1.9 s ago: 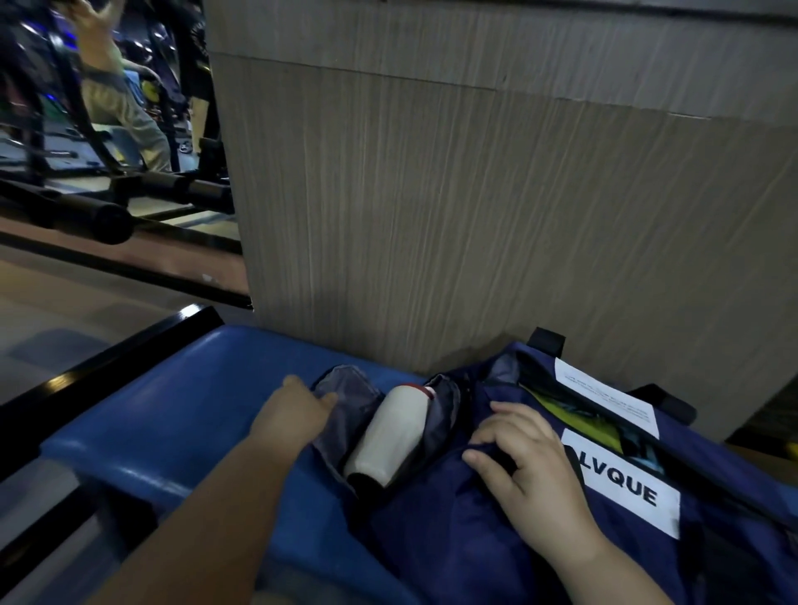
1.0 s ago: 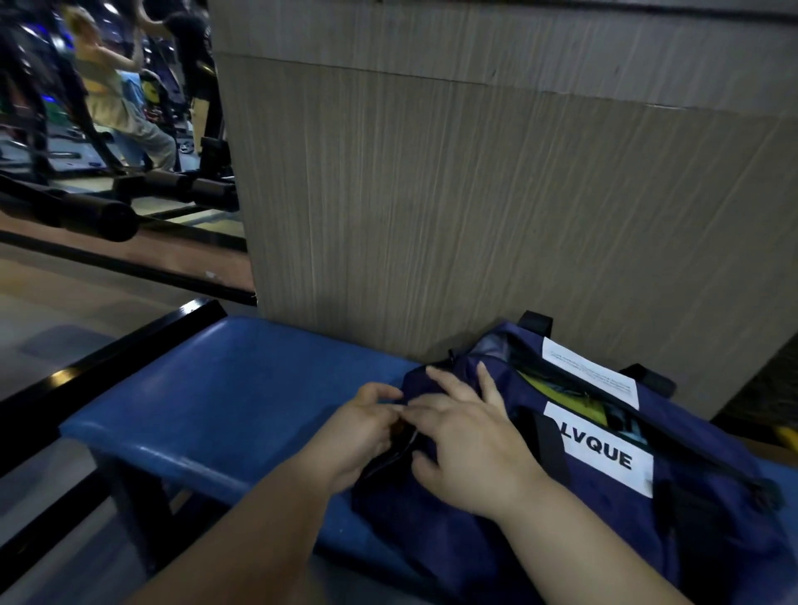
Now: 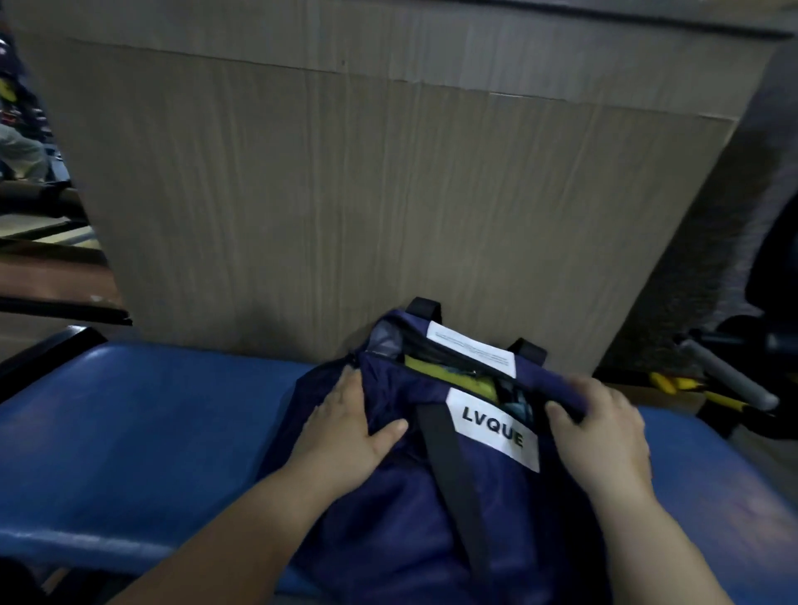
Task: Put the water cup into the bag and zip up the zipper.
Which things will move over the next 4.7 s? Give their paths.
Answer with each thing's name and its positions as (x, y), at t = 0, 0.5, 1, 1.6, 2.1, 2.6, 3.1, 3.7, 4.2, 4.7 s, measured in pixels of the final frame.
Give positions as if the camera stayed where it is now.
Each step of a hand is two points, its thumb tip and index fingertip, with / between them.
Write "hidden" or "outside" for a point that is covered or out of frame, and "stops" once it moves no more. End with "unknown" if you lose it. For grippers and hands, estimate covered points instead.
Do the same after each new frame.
navy duffel bag: (449, 468) (449, 469) (438, 447) (445, 443) (434, 443) (444, 450) (438, 449) (443, 453) (455, 448) (453, 452)
left hand: (405, 418)/(357, 356) (521, 409)/(505, 389) (659, 471)/(625, 426) (620, 423)/(607, 417) (605, 412)/(586, 415) (588, 395)/(574, 409) (558, 394)/(540, 409) (549, 404)/(527, 415) (506, 380)/(487, 393) (445, 369)/(435, 371)
right hand: (553, 406)/(564, 380) (627, 442)/(615, 449) (615, 434)/(603, 433) (618, 422)/(611, 425) (615, 417)/(616, 433) (588, 432)/(589, 386) (587, 432)/(581, 428) (550, 439)/(543, 427) (540, 422)/(531, 397) (533, 426)/(531, 419)

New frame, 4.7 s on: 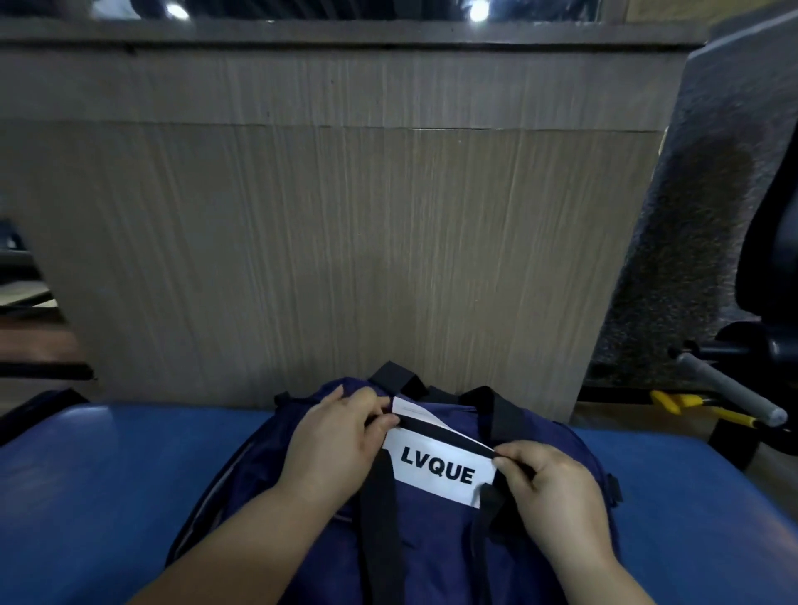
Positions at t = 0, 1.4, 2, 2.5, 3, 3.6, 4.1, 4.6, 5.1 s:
navy duffel bag: (405, 505) (404, 509) (391, 514) (368, 527) (349, 539) (346, 534) (368, 524) (370, 525) (367, 516)
left hand: (391, 411)/(382, 415) (286, 393)/(282, 390) (245, 476)/(270, 436) (220, 485)/(242, 468) (145, 467)/(226, 483) (169, 476)/(236, 475) (243, 526)/(262, 486) (268, 494)/(270, 453) (263, 474)/(267, 453)
right hand: (497, 467)/(493, 460) (453, 456)/(457, 446) (226, 477)/(246, 419) (159, 575)/(188, 500) outside/(170, 579) (168, 553)/(190, 563) (218, 473)/(245, 482) (246, 452)/(262, 466) (280, 420)/(272, 432)

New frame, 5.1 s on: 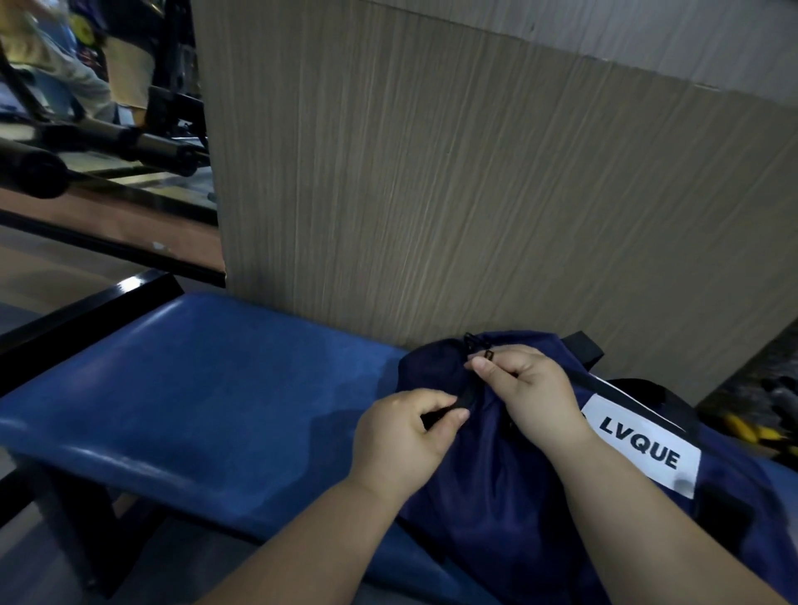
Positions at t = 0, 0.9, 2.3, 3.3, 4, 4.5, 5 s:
navy duffel bag: (586, 474) (569, 472) (540, 452) (534, 434) (515, 431) (541, 439) (592, 498)
left hand: (470, 408)/(458, 389) (477, 390)/(464, 384) (476, 390)/(466, 402) (485, 388)/(469, 398) (493, 392)/(476, 396) (437, 367)/(423, 387) (554, 421)/(543, 379)
right hand: (473, 360)/(464, 369) (461, 333)/(463, 340) (446, 340)/(448, 340) (442, 347)/(448, 344) (441, 350)/(440, 347) (465, 357)/(473, 347) (626, 486)/(628, 412)

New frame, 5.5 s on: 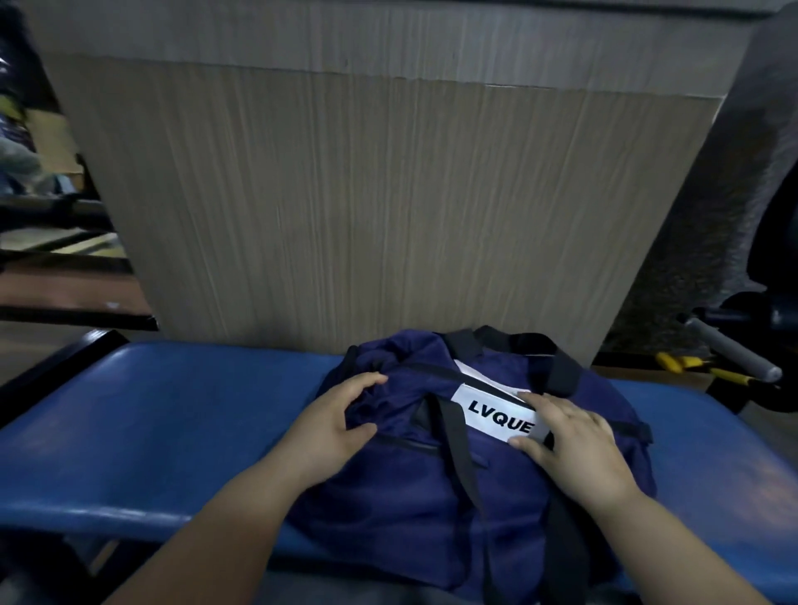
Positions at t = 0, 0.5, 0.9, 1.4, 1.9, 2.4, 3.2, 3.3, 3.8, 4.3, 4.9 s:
navy duffel bag: (474, 462) (488, 463) (484, 452) (477, 448) (486, 442) (491, 446) (479, 447) (476, 447) (471, 445) (469, 443) (455, 444)
left hand: (379, 424)/(391, 374) (390, 414)/(385, 381) (374, 397)/(378, 388) (444, 346)/(420, 313) (436, 358)/(436, 367) (437, 414)/(463, 419) (485, 441)/(463, 360) (480, 445)/(461, 357) (462, 437)/(452, 428) (478, 426)/(467, 430) (548, 425)/(527, 391)
right hand: (509, 436)/(518, 387) (449, 449)/(442, 401) (429, 480)/(426, 466) (551, 389)/(577, 358) (592, 392)/(586, 365) (553, 409)/(551, 365) (576, 420)/(599, 393) (578, 422)/(596, 389) (596, 444)/(579, 369) (560, 436)/(549, 396) (588, 432)/(559, 404)

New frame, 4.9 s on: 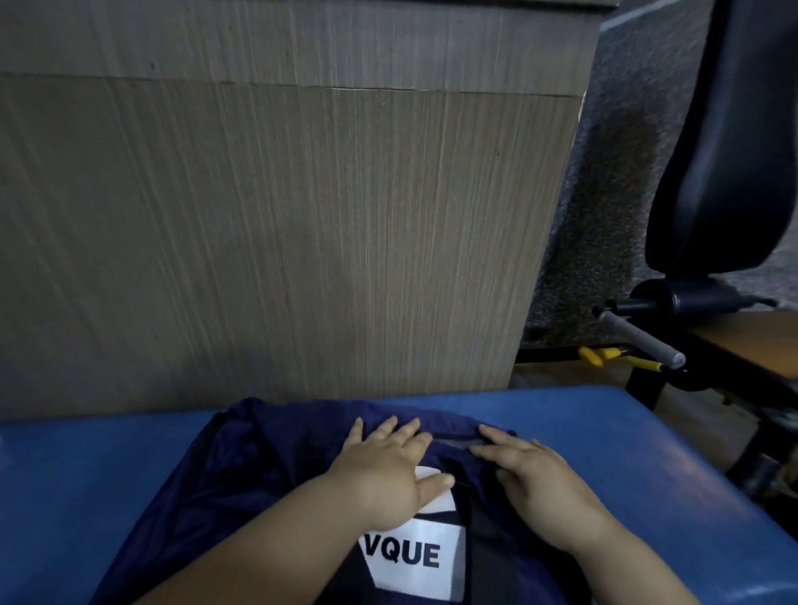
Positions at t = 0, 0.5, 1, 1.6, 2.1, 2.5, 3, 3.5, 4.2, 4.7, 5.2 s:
navy duffel bag: (349, 511) (351, 510) (354, 502) (356, 497) (357, 500) (356, 501) (363, 506) (378, 503) (366, 523) (349, 546) (345, 573)
left hand: (448, 473)/(430, 429) (470, 492)/(470, 433) (500, 481)/(499, 427) (512, 431)/(492, 428) (501, 427)/(494, 428) (482, 407)/(478, 422) (397, 398)/(398, 414) (369, 401)/(360, 410) (325, 503)/(341, 444) (236, 582)/(289, 450) (211, 592)/(255, 472)
right hand: (498, 467)/(466, 439) (506, 453)/(502, 430) (511, 436)/(513, 430) (505, 433)/(505, 421) (490, 451)/(491, 424) (497, 434)/(486, 421) (499, 431)/(493, 417) (490, 436)/(497, 435) (532, 549)/(516, 474) (554, 536)/(546, 482) (536, 585)/(516, 514)

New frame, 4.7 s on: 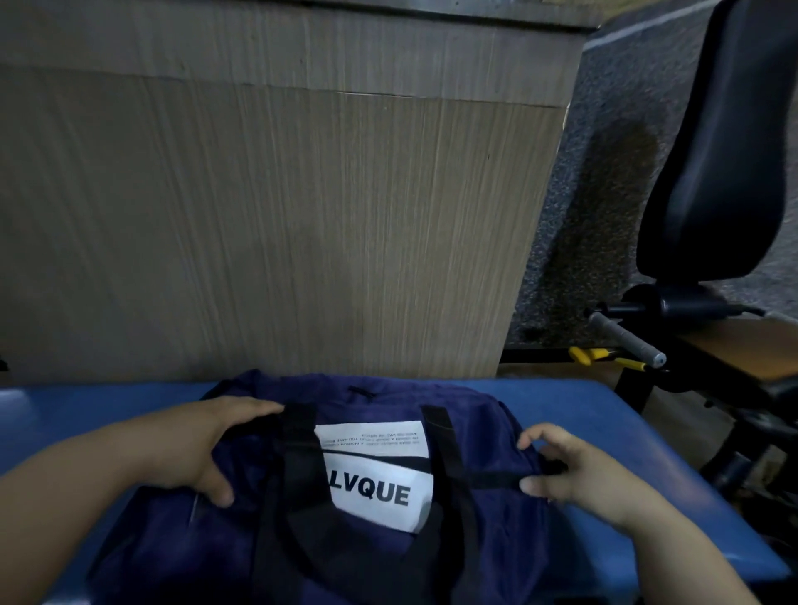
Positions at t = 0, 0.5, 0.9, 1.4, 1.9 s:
navy duffel bag: (337, 493) (332, 520) (330, 521) (353, 436) (379, 434)
left hand: (238, 514)/(288, 410) (216, 523)/(257, 430) (231, 479)/(248, 458) (229, 354)/(234, 367) (279, 382)/(272, 375)
right hand: (518, 495)/(515, 451) (501, 541)/(489, 482) (511, 536)/(503, 448) (511, 323)/(519, 317) (512, 317)/(515, 308)

